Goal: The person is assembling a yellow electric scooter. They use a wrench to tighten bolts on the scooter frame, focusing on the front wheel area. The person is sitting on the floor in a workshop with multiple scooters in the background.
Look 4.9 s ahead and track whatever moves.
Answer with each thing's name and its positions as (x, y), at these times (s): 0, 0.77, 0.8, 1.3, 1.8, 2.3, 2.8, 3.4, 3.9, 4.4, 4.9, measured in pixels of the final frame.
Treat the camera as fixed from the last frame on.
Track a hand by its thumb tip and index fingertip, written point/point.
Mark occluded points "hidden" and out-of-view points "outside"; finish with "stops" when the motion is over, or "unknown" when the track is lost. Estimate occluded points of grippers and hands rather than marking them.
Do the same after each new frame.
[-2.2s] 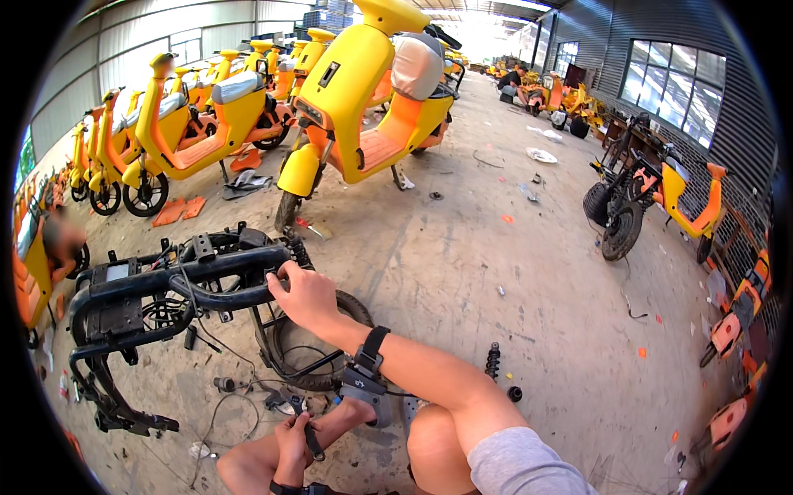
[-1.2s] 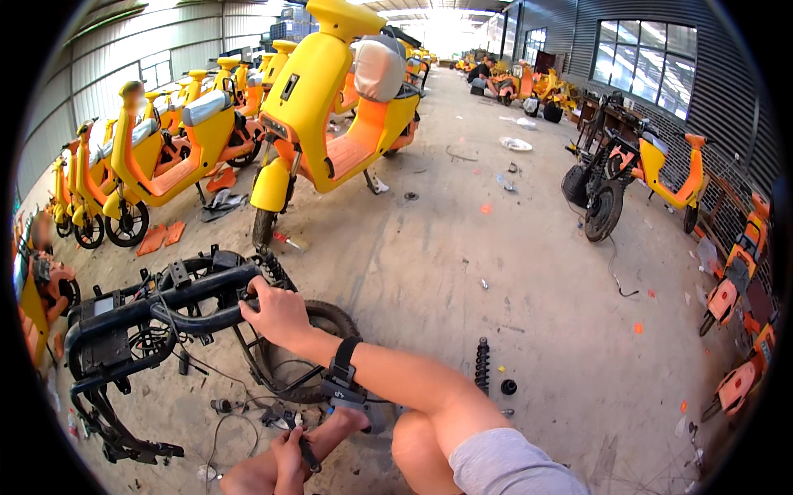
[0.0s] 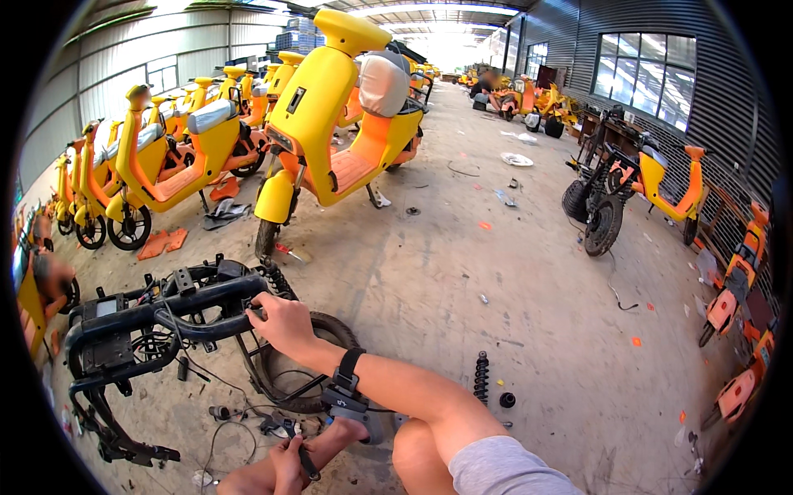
right hand: (251, 311)/(258, 304) (251, 315)/(251, 303) (252, 317)/(251, 304) (258, 322)/(254, 298) (261, 328)/(250, 300) (255, 322)/(251, 301) (249, 311)/(257, 305) (254, 312)/(261, 302) (256, 313)/(257, 303) (251, 320)/(253, 309) (254, 315)/(256, 304)

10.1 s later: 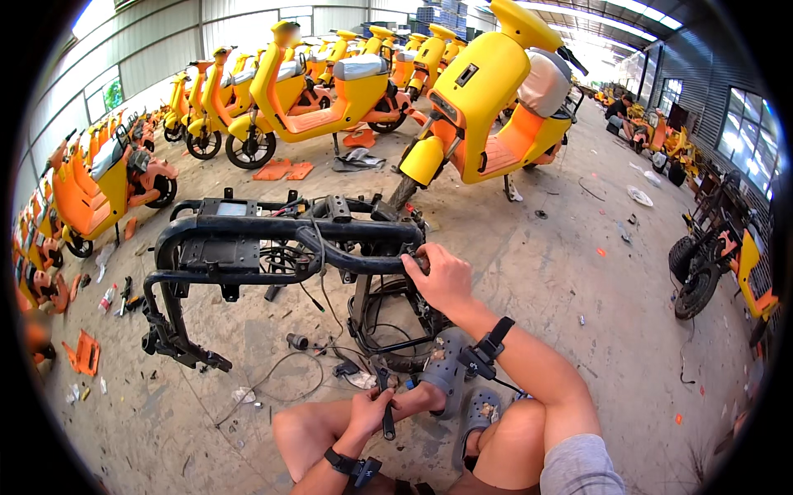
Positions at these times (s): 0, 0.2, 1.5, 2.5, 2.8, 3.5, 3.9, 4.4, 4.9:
black-handled adjustable wrench: (385, 403) (384, 404) (381, 404) (378, 404) (381, 404) (390, 394) (393, 397) (397, 391) (395, 387)
small metal hex key tool: (419, 261) (415, 260) (411, 258) (409, 258) (421, 261) (416, 344) (409, 341) (422, 348) (423, 354)
left hand: (391, 390)/(394, 398) (389, 390)/(393, 395) (387, 390)/(391, 394) (384, 390)/(388, 395) (384, 388)/(389, 396) (394, 387)/(401, 396) (399, 390)/(409, 392) stops
right hand: (410, 256)/(422, 260) (406, 258)/(419, 260) (406, 259)/(420, 262) (402, 259)/(417, 264) (414, 261)/(424, 262) (419, 350)/(422, 343) (412, 348)/(412, 340) (419, 353)/(412, 343) (419, 363)/(415, 352)

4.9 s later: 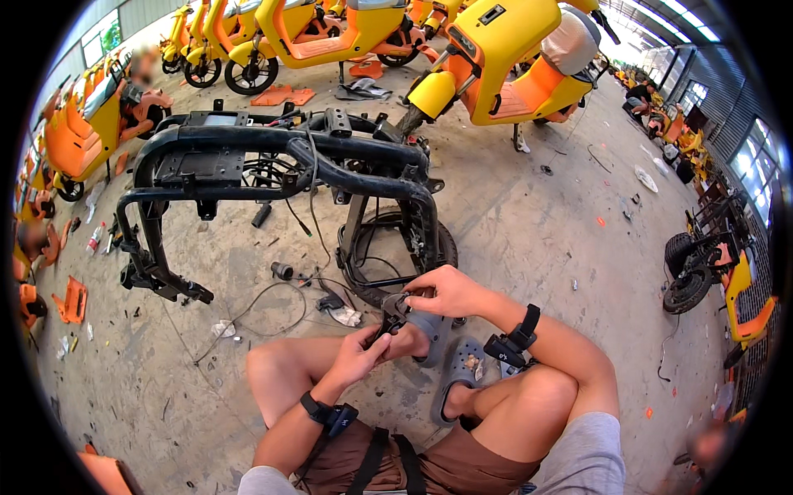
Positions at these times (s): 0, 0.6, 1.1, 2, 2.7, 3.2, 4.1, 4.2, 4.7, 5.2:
black-handled adjustable wrench: (383, 328) (381, 331) (380, 331) (374, 332) (375, 330) (376, 333) (378, 332) (383, 331) (380, 333) (361, 334)
small metal hex key tool: (416, 293) (412, 303) (407, 306) stops
left hand: (389, 335)/(395, 334) (387, 332)/(392, 342) (387, 329)/(387, 345) (382, 331)/(383, 346) (383, 332)/(383, 348) (386, 333)/(385, 350) (388, 334)/(383, 349) (390, 334)/(381, 347) (389, 333)/(388, 348) (365, 319)/(371, 340)
right hand: (412, 303)/(408, 291) (409, 314)/(408, 302) (406, 317)/(405, 307) (402, 315)/(401, 305) (402, 316)/(402, 307) (405, 315)/(403, 308) (402, 315)/(402, 308) (405, 318)/(404, 309) (407, 320)/(404, 306) (407, 313)/(403, 311)

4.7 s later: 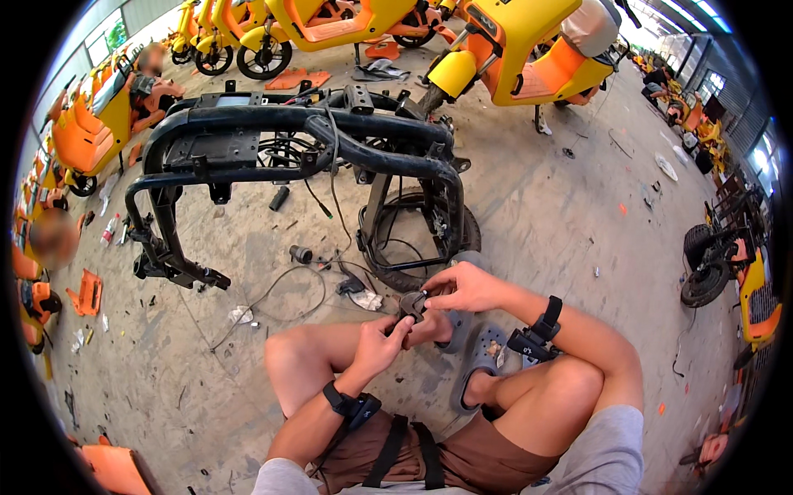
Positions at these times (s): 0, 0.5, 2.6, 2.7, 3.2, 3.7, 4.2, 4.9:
black-handled adjustable wrench: (401, 318) (382, 319) (405, 324) stops
left hand: (411, 318)/(409, 333) (387, 303)/(392, 325) (410, 323)/(410, 338) (410, 323)/(411, 337) (409, 323)/(409, 336) (411, 324)/(411, 338) stops

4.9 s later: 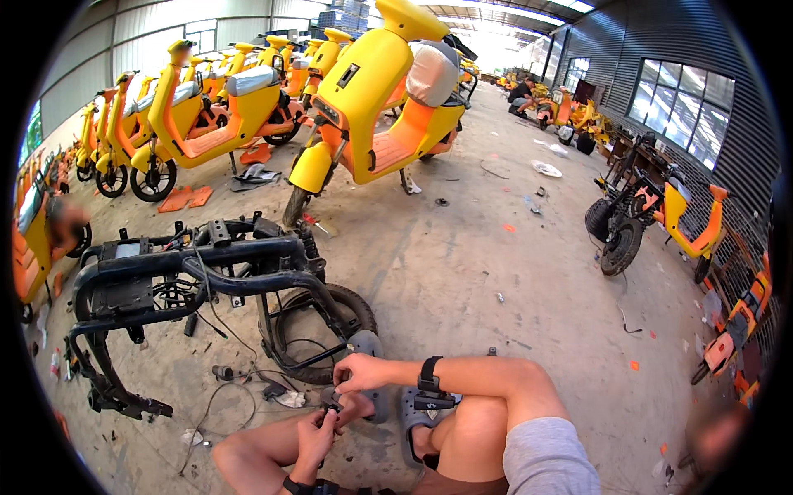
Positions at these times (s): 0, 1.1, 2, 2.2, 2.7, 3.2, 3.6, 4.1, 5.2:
black-handled adjustable wrench: (326, 412) (355, 412) (346, 407) (334, 409) (320, 409) (319, 422) (313, 422) (316, 423) (319, 426)
small metal hex key tool: (342, 376) (367, 385) (359, 376) (345, 371) (333, 366) (342, 361) (350, 354) (352, 334) (300, 269)
left hand: (332, 412)/(338, 422) (361, 414)/(362, 420) (348, 407)/(353, 414) (342, 404)/(348, 412) (328, 401)/(338, 414) (310, 399)/(326, 413) (302, 400)/(319, 412) (307, 401)/(322, 412) (310, 402)/(323, 414)
right hand: (339, 392)/(341, 386) (363, 398)/(366, 391) (352, 386)/(352, 384) (341, 378)/(342, 377) (335, 371)/(333, 364) (342, 367)/(340, 360) (351, 357)/(351, 355) (346, 333)/(349, 327) (293, 274)/(299, 263)

